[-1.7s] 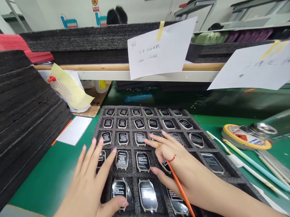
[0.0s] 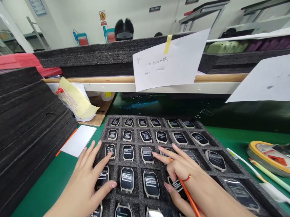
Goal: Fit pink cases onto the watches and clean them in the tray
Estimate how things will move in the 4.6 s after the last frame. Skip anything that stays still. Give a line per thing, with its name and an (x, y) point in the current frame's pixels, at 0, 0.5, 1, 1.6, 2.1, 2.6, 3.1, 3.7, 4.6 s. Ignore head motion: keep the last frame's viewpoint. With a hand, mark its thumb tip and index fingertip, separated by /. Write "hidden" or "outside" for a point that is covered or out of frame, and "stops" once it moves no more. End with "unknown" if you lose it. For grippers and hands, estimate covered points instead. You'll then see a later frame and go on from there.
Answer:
orange stick tool: (186, 192) (169, 182) (151, 167) (146, 162) (147, 161) (148, 156) (144, 143) (140, 138) (144, 140)
left hand: (110, 176)/(112, 153) (112, 171)/(112, 146) (110, 164)/(110, 143) (114, 155)/(112, 136) (114, 152)/(112, 135) (112, 140)/(110, 127) (107, 140)/(112, 131) (109, 131)/(110, 122) (110, 141)/(113, 133)
right hand: (170, 179)/(172, 184) (154, 165)/(156, 171) (137, 152)/(139, 154) (135, 149)/(137, 151) (134, 152)/(139, 151) (135, 147)/(140, 147) (132, 137)/(138, 136) (131, 134)/(135, 133) (134, 134)/(137, 133)

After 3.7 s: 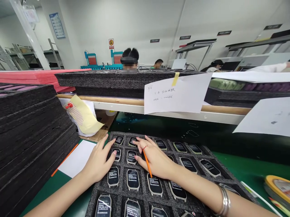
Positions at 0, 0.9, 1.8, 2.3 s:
orange stick tool: (147, 162) (151, 164) (188, 188) (186, 190)
left hand: (114, 150)/(115, 139) (114, 163)/(117, 152) (113, 150)/(118, 140) (111, 149)/(114, 137)
right hand: (137, 156)/(142, 155) (140, 156)/(144, 156) (164, 166)/(173, 171) (166, 171)/(171, 175)

